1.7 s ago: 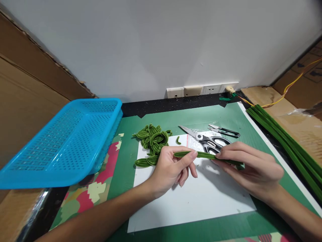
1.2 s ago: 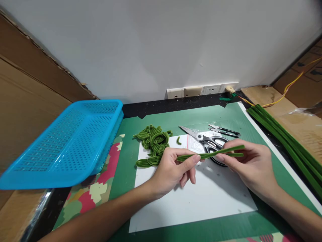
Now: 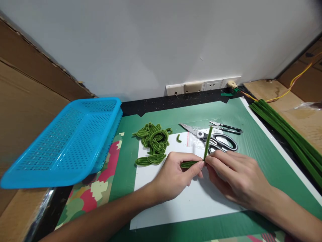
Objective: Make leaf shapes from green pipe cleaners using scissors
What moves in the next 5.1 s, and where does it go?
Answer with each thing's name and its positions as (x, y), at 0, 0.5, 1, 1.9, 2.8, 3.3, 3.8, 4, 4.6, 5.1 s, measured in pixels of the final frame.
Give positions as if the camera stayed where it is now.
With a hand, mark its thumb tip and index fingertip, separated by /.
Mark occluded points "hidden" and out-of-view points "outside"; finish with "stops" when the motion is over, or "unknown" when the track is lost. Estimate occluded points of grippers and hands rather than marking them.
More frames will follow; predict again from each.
green pipe cleaner: (204, 160) (205, 159) (205, 159) (201, 157) (204, 158) (204, 159) (206, 162) (205, 166) (213, 174) (211, 162)
left hand: (205, 162)/(204, 175) (207, 160)/(205, 171) (205, 162)/(202, 172) (203, 157)/(201, 166) (205, 159)/(202, 166) (206, 159)/(203, 169) (206, 164)/(205, 174) (207, 167)/(205, 176) (213, 174)/(216, 183) (202, 173)/(215, 172)
right hand: (211, 165)/(207, 168) (210, 163)/(208, 166) (209, 164)/(209, 170) (219, 158)/(212, 158) (218, 167)/(210, 166) (220, 173)/(211, 171) (226, 177)/(208, 169) (222, 175)/(208, 168) (221, 177)/(214, 179) (212, 161)/(211, 172)

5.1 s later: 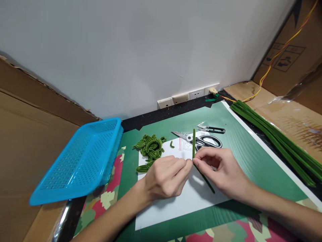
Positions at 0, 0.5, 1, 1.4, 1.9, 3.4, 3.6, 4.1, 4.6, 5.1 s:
green pipe cleaner: (194, 160) (190, 158) (195, 166) (195, 168) (193, 164) (194, 164) (196, 161) (194, 159) (189, 163) (189, 160)
left hand: (187, 170)/(198, 168) (191, 158)/(191, 170) (195, 167)/(191, 181) (190, 171)/(194, 180) (188, 169)/(192, 171) (191, 167)/(193, 176) (195, 162)/(195, 167) (196, 164)/(193, 168) (199, 167)/(182, 178) (197, 163)/(185, 176)
right hand: (193, 159)/(195, 168) (203, 159)/(197, 155) (209, 173)/(197, 167) (200, 169)/(196, 176) (193, 164)/(197, 170) (192, 163)/(197, 173) (194, 161)/(199, 169) (193, 158)/(196, 164) (193, 163)/(191, 171) (191, 165)/(192, 173)

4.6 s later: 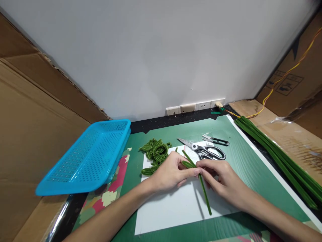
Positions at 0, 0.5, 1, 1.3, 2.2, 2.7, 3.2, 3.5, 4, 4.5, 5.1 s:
green pipe cleaner: (196, 169) (196, 167) (198, 165) (210, 149) (200, 157) (201, 159) (200, 163) (202, 162) (198, 159) (193, 153) (199, 155)
left hand: (207, 173)/(189, 183) (204, 169)/(191, 182) (205, 168)/(197, 173) (210, 188)/(202, 174) (201, 164)/(198, 166) (203, 166)/(199, 167) (203, 171)/(196, 170) (203, 168)/(198, 168) (201, 164)/(196, 167) (197, 160)/(197, 164) (200, 158)/(196, 165)
right hand: (200, 170)/(197, 178) (197, 171)/(198, 180) (198, 168)/(202, 175) (209, 149)/(210, 155) (200, 162)/(202, 170) (198, 167)/(205, 179) (197, 172)/(205, 186) (195, 169)/(204, 185) (198, 165)/(204, 170) (197, 158)/(199, 160) (196, 159)/(202, 161)

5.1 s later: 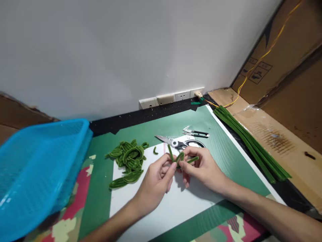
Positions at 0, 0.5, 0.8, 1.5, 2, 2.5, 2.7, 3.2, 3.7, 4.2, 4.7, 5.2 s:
green pipe cleaner: (179, 159) (178, 164) (181, 163) (175, 161) (168, 142) (175, 148) (178, 149) (181, 151) (174, 151) (175, 153) (173, 154) (176, 154)
left hand: (181, 161)/(177, 169) (175, 164)/(175, 171) (177, 168)/(176, 174) (178, 165)/(177, 166) (175, 145)/(173, 151) (179, 149)/(180, 153) (181, 151)/(182, 155) (182, 151)/(184, 159) (177, 149)/(178, 157) (176, 150)/(179, 158) (174, 149)/(177, 156) (178, 150)/(180, 157)
right hand: (175, 167)/(183, 165) (177, 171)/(180, 163) (181, 167)/(180, 167) (176, 161)/(182, 169) (172, 139)/(175, 144) (185, 147)/(179, 142) (187, 147)/(183, 138) (183, 144)/(182, 137) (181, 148)/(176, 143) (181, 151)/(175, 148) (179, 150)/(174, 150) (180, 150)/(178, 144)

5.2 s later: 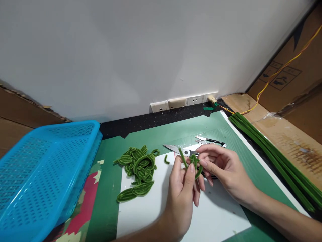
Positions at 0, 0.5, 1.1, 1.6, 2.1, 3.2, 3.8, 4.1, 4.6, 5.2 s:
green pipe cleaner: (193, 165) (193, 165) (194, 166) (195, 168) (192, 165) (196, 167) (197, 171) stops
left hand: (196, 161)/(195, 167) (199, 162)/(199, 168) (204, 164)/(201, 173) (204, 168)/(204, 175) (200, 164)/(199, 173) (203, 168)/(202, 180) (202, 168)/(204, 179) (203, 169)/(204, 179) (205, 172)/(207, 183) (204, 169)/(206, 182)
right hand: (199, 162)/(196, 153) (199, 165)/(196, 159) (203, 166)/(202, 163) (204, 166)/(203, 167) (198, 165)/(199, 169) (201, 165)/(198, 166) (199, 172)/(201, 171) (200, 169)/(201, 170) (201, 171)/(203, 176) (202, 170)/(204, 175)

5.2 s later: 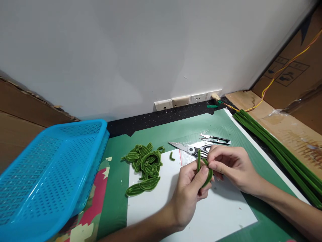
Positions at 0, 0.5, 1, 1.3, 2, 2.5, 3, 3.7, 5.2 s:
green pipe cleaner: (204, 167) (205, 170) (204, 165) (200, 162) (204, 160) (217, 171) (214, 166) (205, 162) (207, 164)
left hand: (209, 164)/(212, 176) (211, 166)/(209, 180) (210, 165)/(209, 177) (204, 159)/(206, 173) (209, 161)/(211, 157) (217, 167)/(217, 171) (216, 167)/(216, 172) (210, 163)/(209, 170) (207, 163)/(208, 185)
right hand: (207, 165)/(209, 169) (207, 159)/(210, 166) (207, 158)/(209, 164) (206, 159)/(204, 160) (209, 154)/(203, 147) (213, 153)/(203, 145) (216, 152)/(209, 149) (212, 153)/(211, 156) (211, 159)/(206, 154)

